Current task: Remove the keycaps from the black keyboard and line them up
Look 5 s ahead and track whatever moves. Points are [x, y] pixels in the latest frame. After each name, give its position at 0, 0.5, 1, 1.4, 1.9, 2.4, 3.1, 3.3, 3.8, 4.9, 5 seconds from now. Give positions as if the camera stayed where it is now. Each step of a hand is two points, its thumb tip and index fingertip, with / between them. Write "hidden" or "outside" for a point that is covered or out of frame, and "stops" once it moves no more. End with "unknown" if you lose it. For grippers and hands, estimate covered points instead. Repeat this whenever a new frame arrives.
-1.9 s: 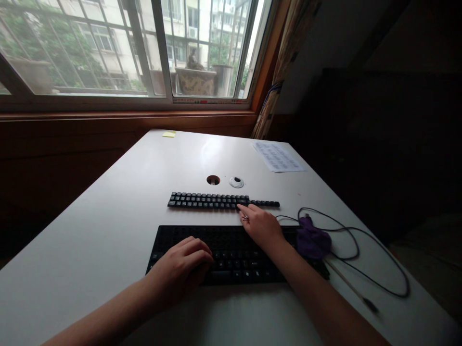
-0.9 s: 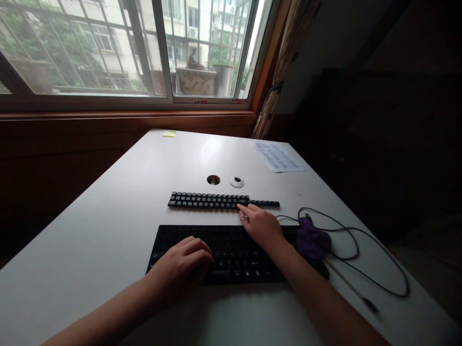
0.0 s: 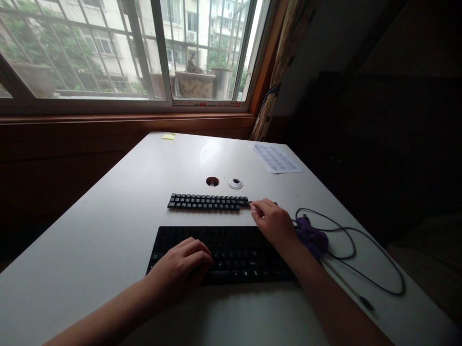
wire keycap puller with black handle: [258, 211] [280, 229] [274, 233] [271, 231] [261, 235] [267, 232] [271, 232] [261, 234] [233, 247] [231, 246] [231, 243]
black keycap: hidden hidden [260, 247] [258, 248] [255, 248] [254, 246] [255, 241] [241, 244] [211, 257] [207, 255] [205, 251]
left hand: [207, 263]/[213, 267] [206, 263]/[214, 265] [206, 263]/[213, 264] [206, 263]/[214, 264] [206, 263]/[213, 264] [205, 264]/[213, 265] [206, 263]/[213, 263] [208, 263]/[215, 257] [208, 264]/[211, 252] [205, 263]/[210, 252] [204, 261]/[207, 246]
right hand: [255, 208]/[250, 207] [276, 202]/[267, 217] [268, 210]/[268, 229] [263, 214]/[264, 231] [250, 221]/[263, 238] [259, 219]/[263, 233] [266, 211]/[268, 227] [259, 214]/[255, 228] [237, 230]/[230, 241] [235, 229]/[229, 239] [235, 226]/[228, 236]

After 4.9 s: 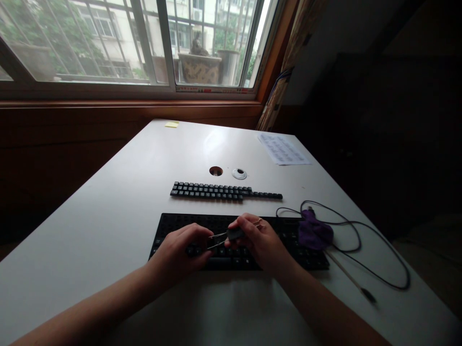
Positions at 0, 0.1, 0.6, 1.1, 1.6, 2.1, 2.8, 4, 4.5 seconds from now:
wire keycap puller with black handle: [235, 234] [234, 230] [233, 239] [232, 231] [249, 227] [241, 242] [250, 302] stops
purple cleaning cloth: [315, 233] [315, 233] [315, 233] [315, 233] [315, 233] [315, 233] [309, 238] [248, 241] [275, 245]
black keycap: [209, 242] [207, 238] [206, 247] [204, 241] [203, 233] [203, 233] [205, 234] [212, 244] [213, 246]
left hand: [207, 250]/[212, 239] [206, 247]/[210, 233] [207, 254]/[209, 242] [202, 249]/[206, 238] [201, 238]/[206, 230] [203, 239]/[203, 230] [206, 240]/[205, 233] [210, 248]/[210, 242] [213, 253]/[215, 245]
right hand: [239, 217]/[231, 227] [238, 214]/[231, 225] [238, 226]/[230, 234] [237, 215]/[231, 224] [243, 225]/[237, 223] [245, 245]/[230, 242] [297, 226]/[297, 220] [240, 243]/[241, 238] [224, 244]/[220, 241]

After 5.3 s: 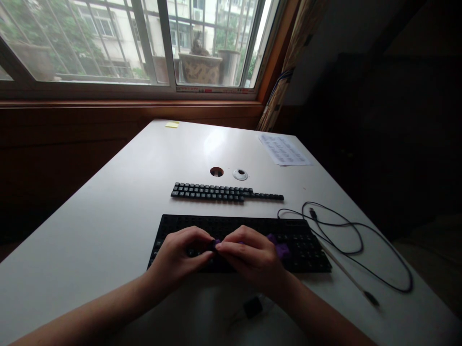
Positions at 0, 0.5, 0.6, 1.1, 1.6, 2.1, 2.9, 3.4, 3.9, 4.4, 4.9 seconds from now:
purple cleaning cloth: [278, 248] [278, 249] [279, 249] [277, 248] [224, 243] [281, 249] [225, 241] [280, 248] stops
right hand: [226, 253]/[218, 249] [227, 250]/[221, 246] [226, 249]/[218, 244] [223, 252]/[214, 245] [234, 245]/[225, 241] [225, 250]/[215, 243] [233, 245]/[223, 240] [222, 255]/[215, 244] [224, 257]/[217, 252] [229, 250]/[225, 245] [225, 254]/[218, 246]

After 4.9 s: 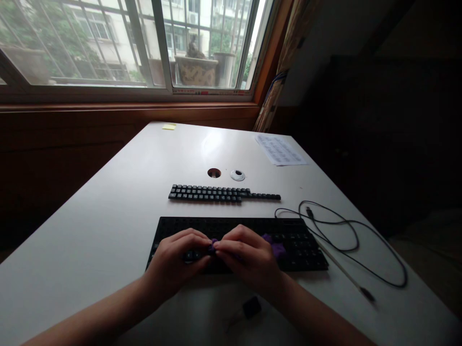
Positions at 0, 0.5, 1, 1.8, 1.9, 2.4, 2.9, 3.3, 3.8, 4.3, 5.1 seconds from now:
purple cleaning cloth: [274, 248] [274, 247] [222, 244] [224, 243] [224, 241] [225, 243] [223, 243] [220, 240] [271, 248] stops
black keycap: [209, 250] [209, 250] [211, 250] [206, 239] [208, 241] [206, 239] [204, 239] [207, 243] [207, 246] [210, 246] [208, 242]
left hand: [208, 254]/[211, 248] [209, 255]/[213, 250] [209, 256]/[212, 250] [205, 246]/[207, 238] [205, 247]/[208, 237] [206, 246]/[208, 236] [204, 242]/[206, 236] [208, 248]/[205, 242] [210, 252]/[207, 246] [210, 251]/[206, 246] [210, 248]/[206, 245]
right hand: [222, 255]/[215, 247] [222, 255]/[216, 251] [230, 248]/[225, 242] [237, 244]/[229, 240] [238, 242]/[230, 238] [233, 244]/[226, 240] [231, 247]/[223, 243] [232, 244]/[225, 239] [217, 258]/[210, 245] [223, 253]/[219, 252] [224, 248]/[216, 243]

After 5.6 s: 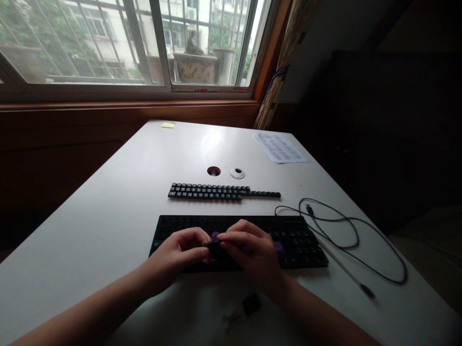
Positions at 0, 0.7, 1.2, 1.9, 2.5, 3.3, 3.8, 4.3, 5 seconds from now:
purple cleaning cloth: [276, 247] [274, 247] [277, 248] [275, 248] [243, 246] [274, 247] [274, 247] [276, 248] [278, 249]

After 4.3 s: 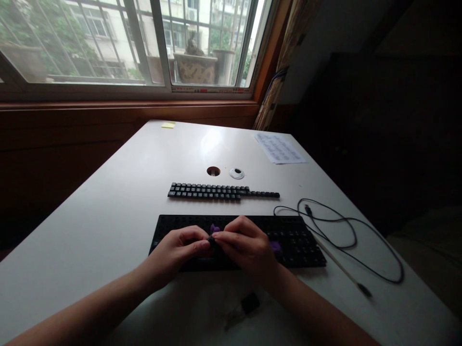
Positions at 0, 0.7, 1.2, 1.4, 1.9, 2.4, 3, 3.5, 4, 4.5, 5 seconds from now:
purple cleaning cloth: [274, 247] [276, 247] [271, 246] [273, 246] [273, 248] [237, 244] [318, 209] [319, 223] stops
black keycap: [212, 240] [212, 241] [210, 245] [210, 245] [208, 242] [208, 233] [201, 231] [203, 240] [211, 247] stops
left hand: [211, 244]/[211, 249] [209, 241]/[210, 246] [209, 244]/[205, 254] [210, 245]/[207, 256] [208, 237]/[207, 247] [204, 232]/[202, 242] [203, 232]/[196, 238] [206, 244]/[196, 248] [212, 252]/[204, 255] [211, 249]/[205, 246] [209, 248]/[204, 241]
right hand: [222, 243]/[213, 237] [226, 234]/[220, 229] [218, 247]/[212, 239] [219, 246]/[213, 238] [221, 241]/[214, 235] [226, 237]/[219, 234] [353, 188]/[354, 185] [306, 197]/[309, 195] [222, 255]/[214, 247] [219, 253]/[212, 247] [218, 251]/[212, 243]

